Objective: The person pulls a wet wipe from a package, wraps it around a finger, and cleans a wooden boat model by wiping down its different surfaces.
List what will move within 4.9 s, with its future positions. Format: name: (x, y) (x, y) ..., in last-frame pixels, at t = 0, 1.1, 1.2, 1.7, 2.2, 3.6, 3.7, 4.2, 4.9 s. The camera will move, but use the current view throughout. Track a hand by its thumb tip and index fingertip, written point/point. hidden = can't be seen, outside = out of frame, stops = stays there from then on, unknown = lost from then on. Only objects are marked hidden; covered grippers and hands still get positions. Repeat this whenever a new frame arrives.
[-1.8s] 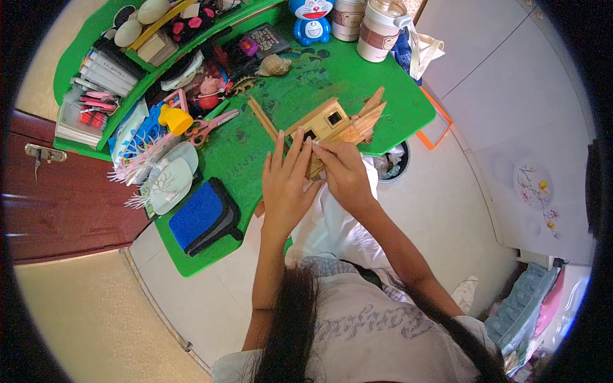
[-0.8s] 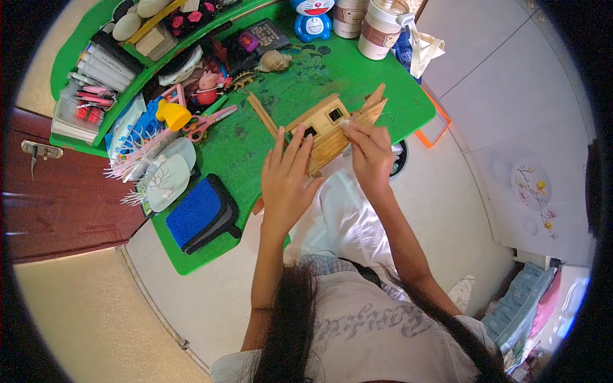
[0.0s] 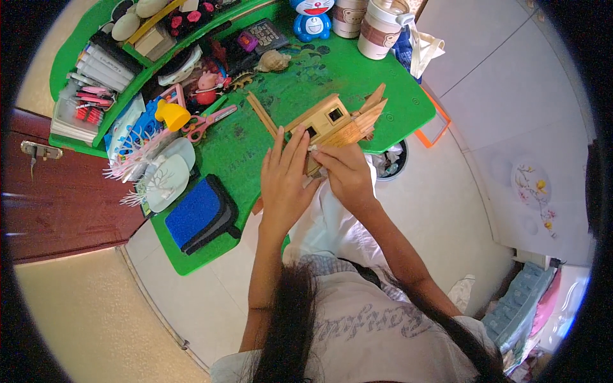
crumpled white wet wipe: (313, 149) hidden hidden (310, 155) (367, 168) (385, 127) stops
blue and white wipe package: (125, 123) (125, 123) (125, 123) (125, 123) (125, 123) (125, 123) (125, 123) (129, 120) (68, 160)
left hand: (318, 179)/(307, 133) (315, 180)/(307, 132) (315, 179)/(307, 132) (316, 179)/(306, 132) (317, 181)/(307, 133) (104, 128)/(111, 130) (109, 125)/(114, 128) (118, 131)/(122, 132) (69, 159)/(71, 149)
right hand: (325, 169)/(317, 155) (321, 170)/(314, 157) (321, 171)/(312, 158) (323, 174)/(316, 162) (369, 153)/(367, 141) (408, 124)/(410, 112) (411, 127)/(413, 115) (417, 138)/(416, 131) (410, 141)/(408, 132)

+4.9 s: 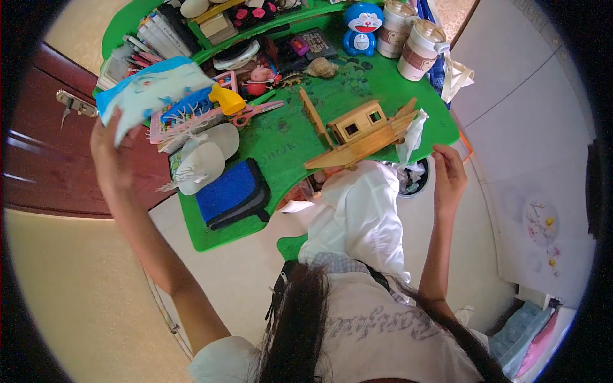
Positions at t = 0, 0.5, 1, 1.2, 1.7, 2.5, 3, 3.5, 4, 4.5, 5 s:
blue and white wipe package: (151, 90) (323, 139) (327, 147) (325, 149) (323, 154) (325, 152) (346, 147) (344, 132) (191, 75) (187, 85) (208, 90)
fresh white wipe sheet: hidden hidden hidden hidden hidden hidden (352, 161) (478, 142) (453, 166) (433, 168) (388, 160)
left hand: (120, 109)/(122, 102) (303, 157)/(290, 128) (289, 166)/(276, 131) (290, 167)/(280, 131) (305, 176)/(288, 134) (341, 188)/(329, 153) (343, 170)/(336, 146) (339, 154)/(333, 134) (177, 92)/(176, 79) (160, 94)/(158, 86) (367, 196)/(356, 125)
right hand: (435, 156)/(434, 148) (339, 143)/(353, 122) (374, 136)/(377, 125) (362, 155)/(360, 142) (356, 161)/(357, 149) (357, 150)/(363, 144) (355, 162)/(354, 151) (528, 151)/(531, 101) (492, 133)/(474, 116) (469, 132)/(457, 122) (412, 117)/(398, 110)

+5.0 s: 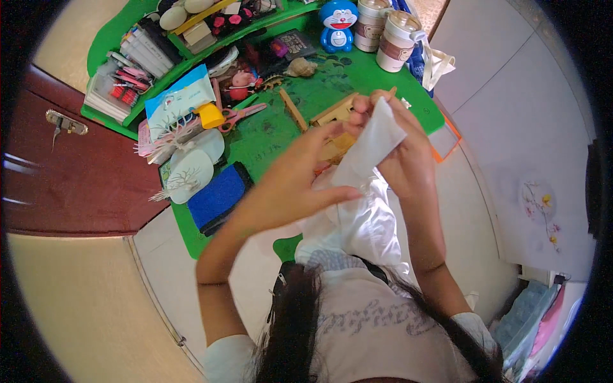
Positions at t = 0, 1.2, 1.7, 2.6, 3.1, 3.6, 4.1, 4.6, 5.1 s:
fresh white wipe sheet: (369, 148) (364, 202) hidden hidden (415, 320) (386, 273) hidden hidden hidden
left hand: (352, 186)/(334, 118) (334, 203)/(348, 203) outside outside (376, 332)/(354, 306) (380, 290)/(361, 238) outside outside outside/(421, 374)
right hand: (388, 104)/(374, 98) (381, 214)/(371, 210) (485, 372)/outside outside/(450, 325) (388, 338)/(392, 311) (435, 293)/(450, 263) outside (457, 366)/(482, 371) outside

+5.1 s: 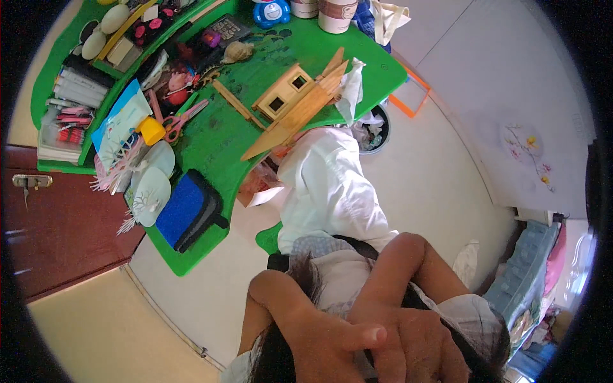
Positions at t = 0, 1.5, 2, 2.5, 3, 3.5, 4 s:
fresh white wipe sheet: hidden (385, 295) (398, 321) (411, 347) hidden hidden hidden
left hand: outside (378, 354)/(392, 300) outside outside/(370, 372) outside outside (216, 374)/(261, 375)

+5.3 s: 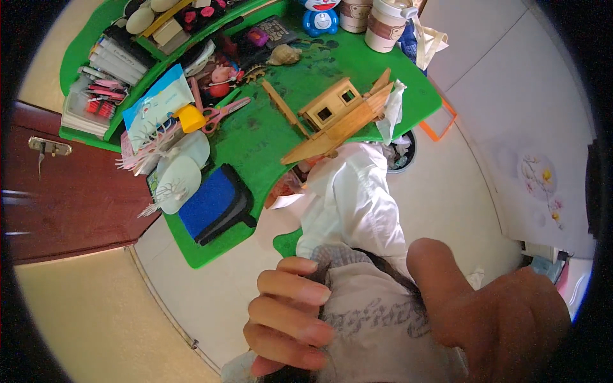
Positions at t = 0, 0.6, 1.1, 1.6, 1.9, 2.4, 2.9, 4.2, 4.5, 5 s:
crumpled white wet wipe: (392, 110) (392, 110) (392, 110) (392, 110) (392, 110) (395, 102) (411, 123) (380, 146) (389, 146) (386, 152)
fresh white wipe sheet: (460, 362) (421, 211) (410, 187) hidden hidden hidden hidden hidden hidden hidden
wooden boat model: (338, 117) (338, 117) (338, 117) (338, 117) (338, 117) (342, 115) (356, 112) (340, 103) stops
left hand: (251, 378)/(316, 366) (258, 367)/(324, 348) (311, 228)/(329, 217) (285, 169)/(283, 149) (299, 140)/(286, 106) (328, 155)/(317, 110) (358, 155)/(354, 94) (369, 154)/(361, 148) (371, 157)/(369, 147) (369, 163)/(370, 155)
right hand: (499, 369)/(476, 376) (472, 374)/outside (403, 186)/(407, 181) (398, 170)/(400, 165) (421, 162)/(420, 155) (391, 124)/(393, 109) (424, 141)/(418, 125) (386, 141)/(379, 131) (381, 154)/(379, 140) (387, 159)/(385, 148)

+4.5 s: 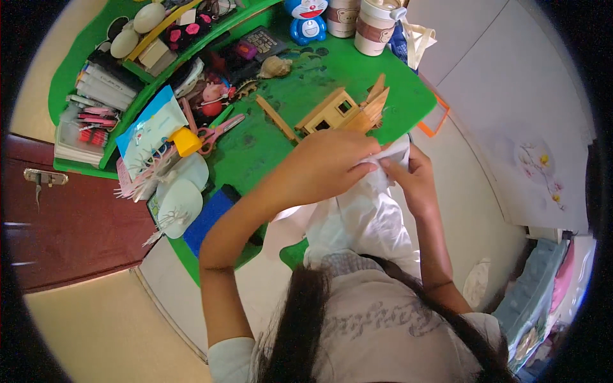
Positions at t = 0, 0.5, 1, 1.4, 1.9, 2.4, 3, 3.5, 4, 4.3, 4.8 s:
crumpled white wet wipe: (389, 156) (387, 162) (388, 169) (385, 169) (382, 164) (351, 164) (358, 171) (364, 172) (363, 166) (359, 172) (353, 173)
left hand: (372, 168)/(369, 158) (369, 173)/(370, 164) (371, 175)/(370, 165) (378, 172)/(372, 163) (374, 177)/(373, 170) (347, 148)/(349, 155) (352, 168)/(356, 157) (353, 171)/(352, 160) (355, 165)/(347, 160) (354, 163)/(348, 156) (345, 150)/(345, 151)
right hand: (381, 162)/(377, 148) (387, 166)/(383, 154) (389, 168)/(390, 162) (388, 166)/(390, 160) (384, 155)/(385, 153) (371, 177)/(361, 160) (357, 174)/(358, 157) (372, 165)/(367, 163) (377, 160)/(373, 154) (371, 158)/(366, 149) (375, 167)/(378, 160)

